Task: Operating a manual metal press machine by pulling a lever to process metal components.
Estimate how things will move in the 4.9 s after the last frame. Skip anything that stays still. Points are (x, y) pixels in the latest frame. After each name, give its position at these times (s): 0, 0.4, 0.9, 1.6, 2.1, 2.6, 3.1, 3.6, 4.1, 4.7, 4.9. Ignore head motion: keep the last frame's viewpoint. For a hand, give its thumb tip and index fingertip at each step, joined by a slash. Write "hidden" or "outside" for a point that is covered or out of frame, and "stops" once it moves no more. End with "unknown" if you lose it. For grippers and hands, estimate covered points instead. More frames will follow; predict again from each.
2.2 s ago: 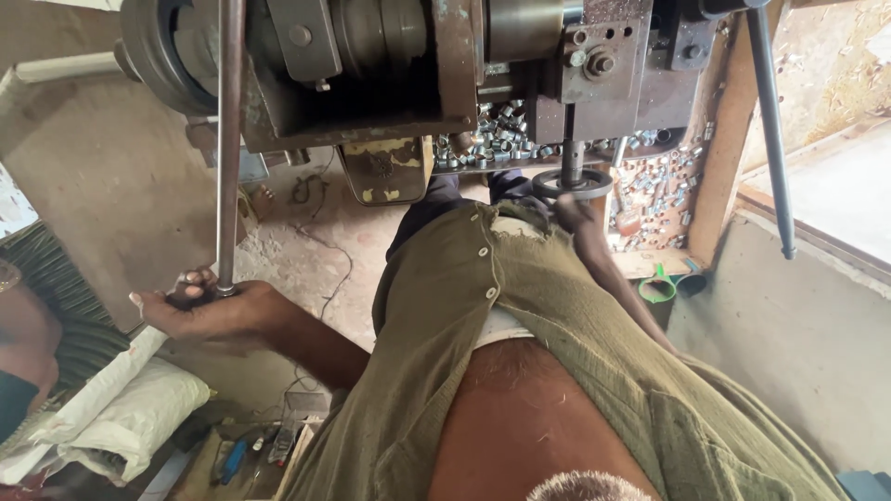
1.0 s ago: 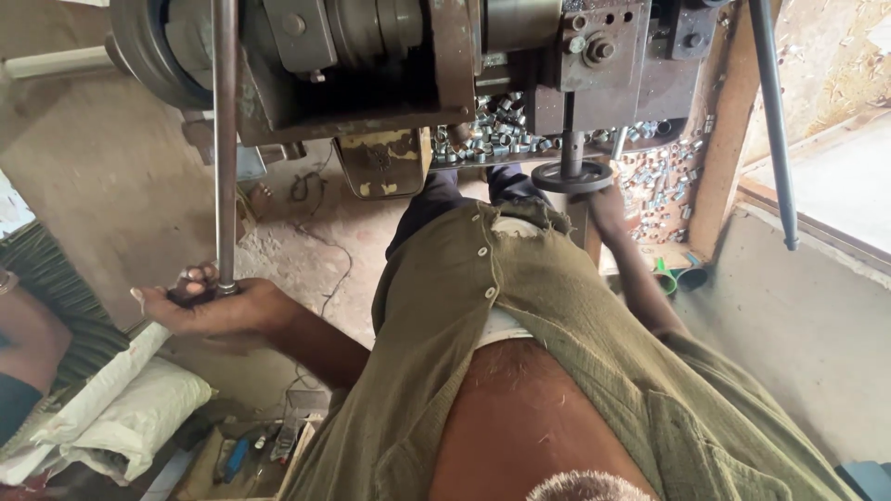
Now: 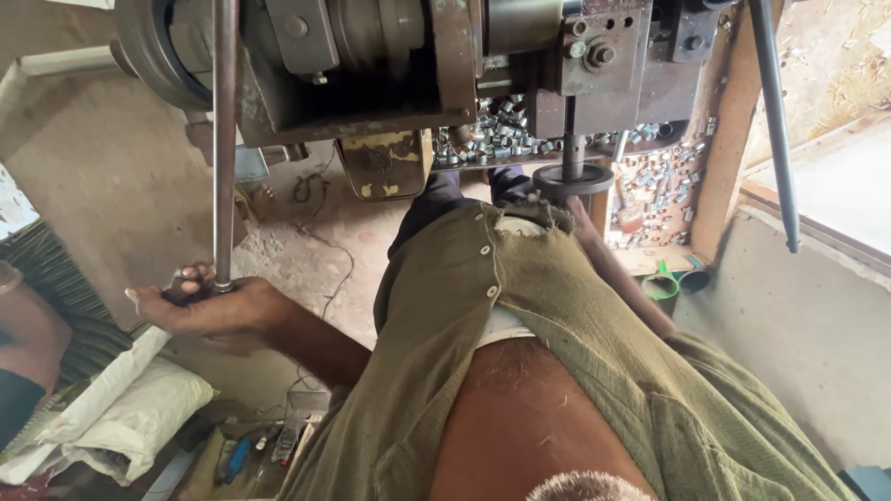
long steel lever: (224, 146) (227, 146) (226, 145) (245, 151) (247, 151) (220, 143) (227, 141) (231, 144) (232, 146) stops
left hand: (143, 304)/(152, 283) (149, 306)/(152, 284) (150, 306)/(149, 280) (216, 287)/(181, 295) (196, 297)/(189, 277) (181, 279)/(142, 296) (152, 312)/(145, 289) (158, 315)/(149, 287) (159, 312)/(150, 287) (192, 286)/(160, 291) (210, 271)/(165, 299)
right hand: (567, 193)/(548, 177) (646, 170)/(596, 175) (602, 177)/(580, 197) (561, 188)/(555, 173) (542, 186)/(537, 176) (559, 203)/(551, 200) (579, 191)/(565, 197) (651, 172)/(606, 195) (567, 185)/(569, 185) (558, 188)/(546, 179) (558, 173)/(551, 171)

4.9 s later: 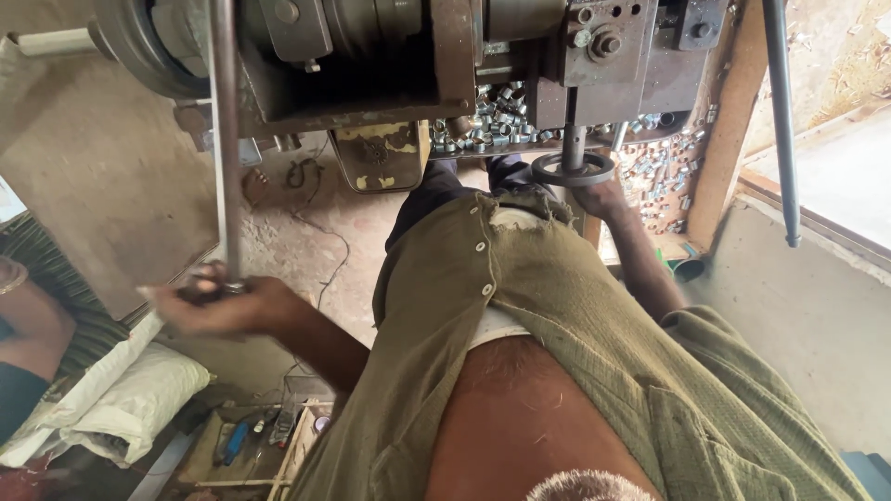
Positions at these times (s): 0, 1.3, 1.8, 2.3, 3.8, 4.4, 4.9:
left hand: (201, 269)/(157, 298) (177, 285)/(138, 285) (144, 298)/(150, 272) (168, 300)/(169, 277) (209, 296)/(198, 279) (203, 292)/(196, 278) (138, 307)/(138, 284)
right hand: (556, 165)/(549, 164) (643, 158)/(595, 177) (536, 182)/(539, 164) (543, 176)/(541, 179) (541, 180)/(530, 169) (539, 182)/(533, 173) (556, 201)/(550, 201)

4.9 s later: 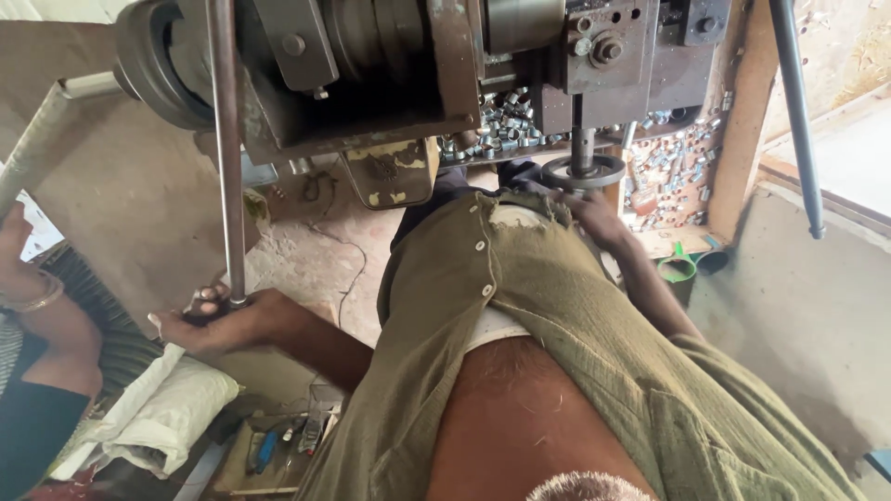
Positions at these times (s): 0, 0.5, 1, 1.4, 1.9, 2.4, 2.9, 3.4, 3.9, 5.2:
long steel lever: (230, 153) (227, 153) (226, 155) (223, 156) (228, 155) (245, 163) (224, 161) (223, 162) (230, 162) (219, 159)
left hand: (163, 324)/(162, 302) (174, 322)/(166, 302) (190, 291)/(161, 304) (161, 319)/(171, 302) (200, 293)/(165, 309) (230, 293)/(196, 306) (163, 327)/(153, 300) (200, 281)/(156, 315) (185, 318)/(163, 303) (162, 325)/(157, 300)
right hand: (567, 200)/(562, 201) (579, 187)/(568, 188) (660, 155)/(625, 189) (652, 150)/(609, 176) (595, 175)/(588, 175) (569, 175)/(549, 172) (586, 177)/(585, 172) (653, 158)/(615, 185) (596, 171)/(586, 180) (578, 174)/(573, 169)

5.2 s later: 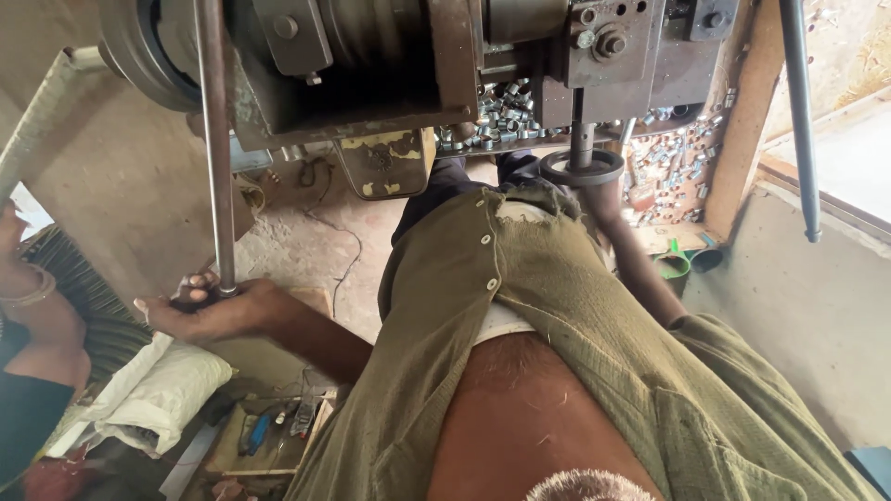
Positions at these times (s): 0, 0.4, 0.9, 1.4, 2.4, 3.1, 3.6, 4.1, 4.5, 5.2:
long steel lever: (217, 146) (222, 148) (220, 149) (224, 149) (224, 147) (228, 151) (230, 153) (247, 156) (229, 150) (225, 149)
left hand: (157, 315)/(152, 289) (187, 300)/(154, 298) (196, 269)/(154, 299) (184, 292)/(162, 284) (176, 295)/(154, 288) (178, 305)/(158, 287) (181, 299)/(163, 283) (229, 276)/(195, 299) (171, 315)/(155, 287) (163, 310)/(153, 283)
right hand: (580, 172)/(575, 166) (650, 160)/(607, 169) (651, 155)/(609, 180) (609, 170)/(595, 176) (585, 171)/(575, 170) (661, 150)/(608, 159) (571, 163)/(561, 167) (577, 168)/(566, 166) (600, 185)/(592, 167) (662, 153)/(612, 176)

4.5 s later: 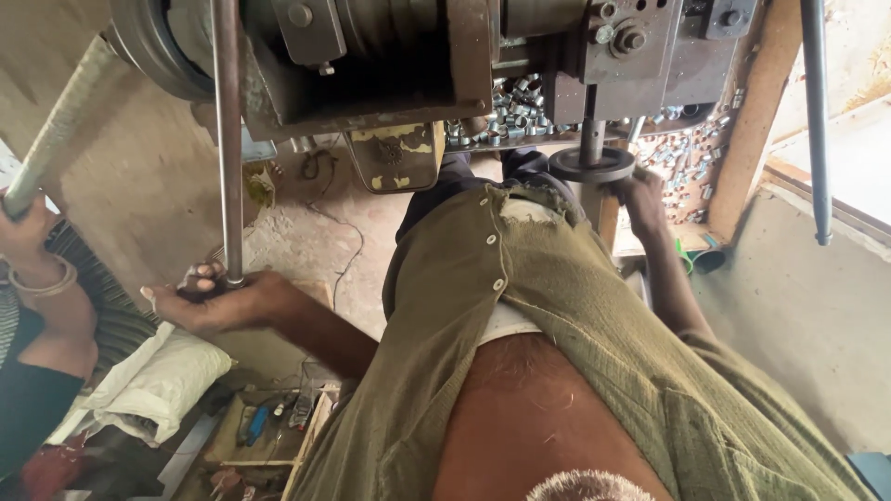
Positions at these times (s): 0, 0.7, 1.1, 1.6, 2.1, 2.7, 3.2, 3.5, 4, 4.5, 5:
left hand: (171, 309)/(155, 280) (163, 304)/(153, 276) (163, 305)/(158, 276) (162, 302)/(173, 280) (175, 287)/(147, 283) (163, 301)/(156, 277) (159, 301)/(165, 280) (166, 302)/(162, 278) (166, 298)/(170, 278) (199, 262)/(159, 287) (192, 284)/(157, 284)
right hand: (603, 183)/(595, 164) (667, 151)/(616, 174) (623, 160)/(592, 167) (583, 201)/(568, 196) (577, 178)/(556, 166) (623, 160)/(597, 176) (662, 149)/(611, 163) (603, 165)/(584, 176) (572, 193)/(557, 184) (567, 172)/(569, 178) (585, 174)/(573, 167)

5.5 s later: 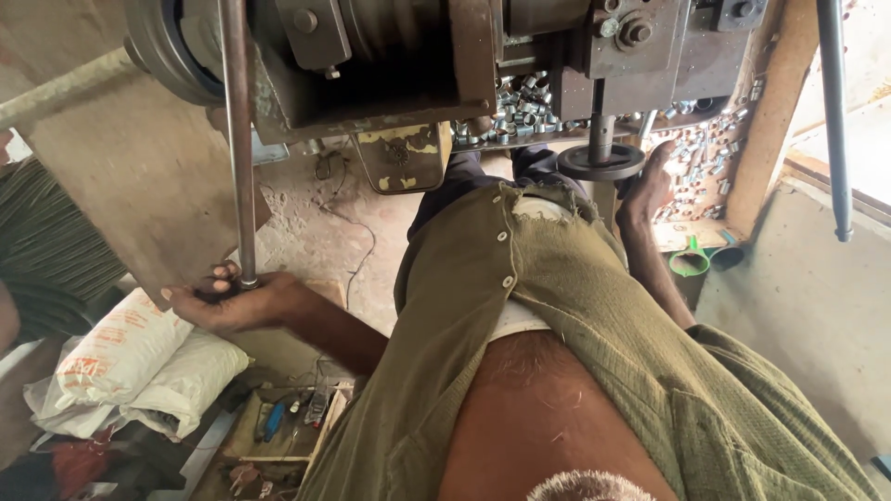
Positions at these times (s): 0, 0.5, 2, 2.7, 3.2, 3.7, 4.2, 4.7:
left hand: (184, 303)/(179, 283) (173, 296)/(202, 293) (173, 301)/(179, 280) stops
right hand: (675, 147)/(624, 165) (590, 167)/(583, 173) (606, 172)/(591, 175) (657, 150)/(615, 167) (609, 185)/(598, 188) (571, 168)/(560, 167) (591, 168)/(580, 158) (675, 146)/(624, 152)

